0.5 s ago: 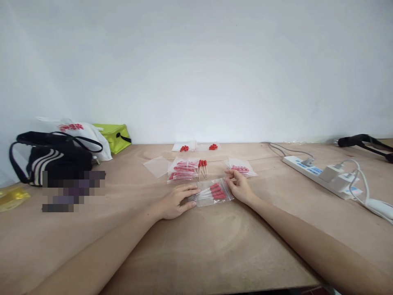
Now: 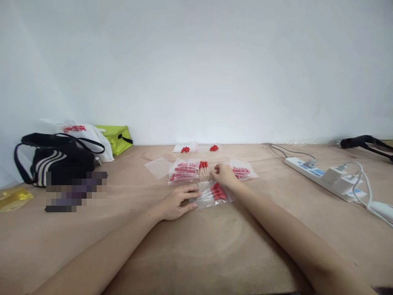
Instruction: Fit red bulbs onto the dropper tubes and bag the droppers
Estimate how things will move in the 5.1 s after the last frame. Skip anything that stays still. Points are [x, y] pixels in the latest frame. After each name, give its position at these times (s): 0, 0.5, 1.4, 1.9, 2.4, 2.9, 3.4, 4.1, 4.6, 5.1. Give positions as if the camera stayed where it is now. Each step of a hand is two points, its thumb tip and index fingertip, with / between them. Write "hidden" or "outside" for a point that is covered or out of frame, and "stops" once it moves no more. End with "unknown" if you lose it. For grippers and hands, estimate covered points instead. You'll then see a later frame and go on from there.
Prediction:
small bunch of red-bulb droppers: [206, 169] [206, 168] [244, 173] [239, 177] [234, 183] [226, 186] hidden hidden hidden hidden
right hand: [213, 172]/[213, 172] [207, 171]/[208, 170] [240, 170]/[243, 170] [234, 176]/[239, 177] [230, 180]/[239, 178] [232, 178]/[232, 179] [225, 187]/[229, 187] [223, 184]/[223, 194] [223, 190]/[228, 186] [222, 185]/[227, 189]

